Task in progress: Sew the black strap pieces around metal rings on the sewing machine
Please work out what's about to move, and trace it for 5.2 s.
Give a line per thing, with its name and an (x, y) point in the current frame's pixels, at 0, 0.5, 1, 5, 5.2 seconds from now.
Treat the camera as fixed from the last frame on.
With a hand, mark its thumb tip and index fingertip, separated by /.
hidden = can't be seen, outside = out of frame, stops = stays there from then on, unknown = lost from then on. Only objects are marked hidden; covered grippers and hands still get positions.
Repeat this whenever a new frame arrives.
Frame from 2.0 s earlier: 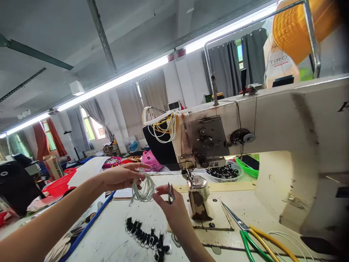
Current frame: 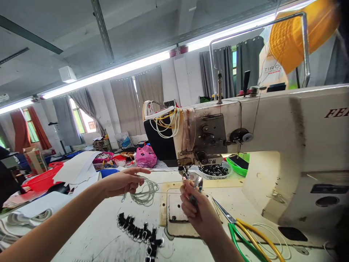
coil of pale green cord: (144, 192) (147, 195) (152, 199) hidden hidden
small metal thread snips: (195, 189) (197, 188) (182, 195) (190, 242) (179, 257)
left hand: (149, 180)/(152, 173) (152, 182)/(157, 175) (157, 184)/(164, 176) unknown
right hand: (184, 181)/(186, 189) (181, 184)/(182, 191) (161, 200)/(164, 197) (178, 237)/(184, 254) (170, 250)/(170, 261)

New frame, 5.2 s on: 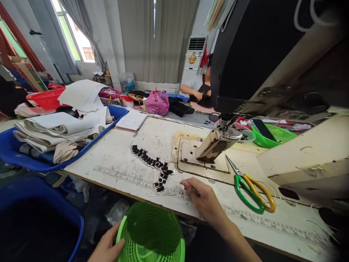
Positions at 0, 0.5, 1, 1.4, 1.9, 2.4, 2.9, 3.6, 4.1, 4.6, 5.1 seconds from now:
small metal thread snips: (193, 189) (166, 195) (176, 184) (172, 179) (173, 178) (173, 178) (173, 178) (172, 177) (172, 171) hidden hidden
right hand: (186, 183)/(183, 188) (170, 190)/(160, 178) (180, 185)/(175, 179) (184, 186)/(175, 178) (177, 187)/(170, 181) (185, 182)/(176, 176) (178, 180)/(172, 178) (180, 173)/(174, 174) (182, 171)/(174, 171) (176, 173)/(171, 175) (176, 169)/(171, 171)

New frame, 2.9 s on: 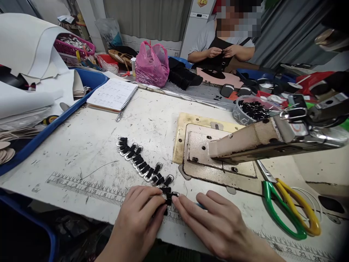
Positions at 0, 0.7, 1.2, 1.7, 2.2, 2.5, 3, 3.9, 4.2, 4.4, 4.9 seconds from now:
small metal thread snips: (177, 203) (177, 205) (177, 192) hidden hidden hidden hidden hidden hidden hidden hidden
chain of black straps with metal rings: (146, 170) (148, 172) (147, 171) (149, 173) (152, 174) (153, 175) (155, 175) (159, 178) (159, 178) stops
left hand: (160, 203)/(168, 201) (160, 205)/(169, 203) (160, 205)/(168, 206) (159, 205)/(167, 207) (156, 196)/(165, 192) (154, 199)/(164, 194) (156, 195)/(164, 194) (154, 199)/(163, 201) (154, 201)/(163, 202) (154, 201)/(163, 204) (153, 198)/(162, 198)
right hand: (189, 211)/(176, 199) (194, 203)/(179, 194) (197, 198)/(180, 189) (184, 198)/(174, 193) (185, 191)/(175, 187) (185, 199)/(174, 195) (181, 185)/(169, 182) (178, 195)/(173, 196) (183, 194)/(173, 191) (181, 194)/(172, 191) (190, 190)/(176, 185)

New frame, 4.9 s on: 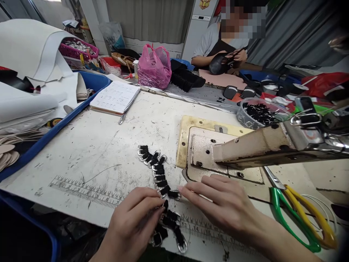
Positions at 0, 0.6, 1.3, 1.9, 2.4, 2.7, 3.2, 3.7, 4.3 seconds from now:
chain of black straps with metal rings: (162, 187) (162, 187) (167, 192) (168, 192) (168, 192) (169, 192) stops
left hand: (156, 205)/(166, 205) (156, 194)/(165, 190) (161, 196)/(169, 195) (162, 197)/(170, 196) (162, 191)/(170, 188) (163, 192)/(171, 188) (164, 187)/(170, 182) (164, 188)/(171, 184) (162, 186)/(171, 185)
right hand: (195, 198)/(180, 192) (184, 194)/(174, 191) (189, 207)/(178, 201) (187, 200)/(176, 195) (196, 195)/(181, 187) (192, 196)/(179, 191) (191, 188)/(177, 183) (194, 185)/(181, 178) (191, 186)/(177, 180)

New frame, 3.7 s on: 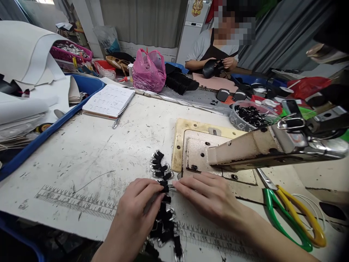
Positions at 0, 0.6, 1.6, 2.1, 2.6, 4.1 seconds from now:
chain of black straps with metal rings: (165, 200) (164, 201) (164, 207) (163, 204) (164, 205) (166, 209)
right hand: (189, 190)/(176, 183) (185, 192)/(172, 185) (195, 194)/(180, 186) (188, 185)/(175, 181) (187, 198)/(173, 192) (186, 200)/(173, 192)

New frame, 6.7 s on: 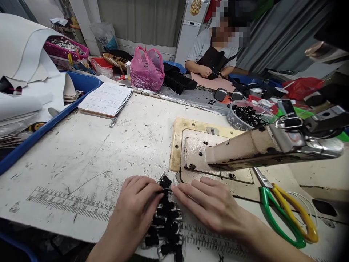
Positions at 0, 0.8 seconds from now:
left hand: (159, 193)/(164, 193) (162, 187)/(170, 185)
right hand: (188, 199)/(175, 190) (198, 191)/(182, 182)

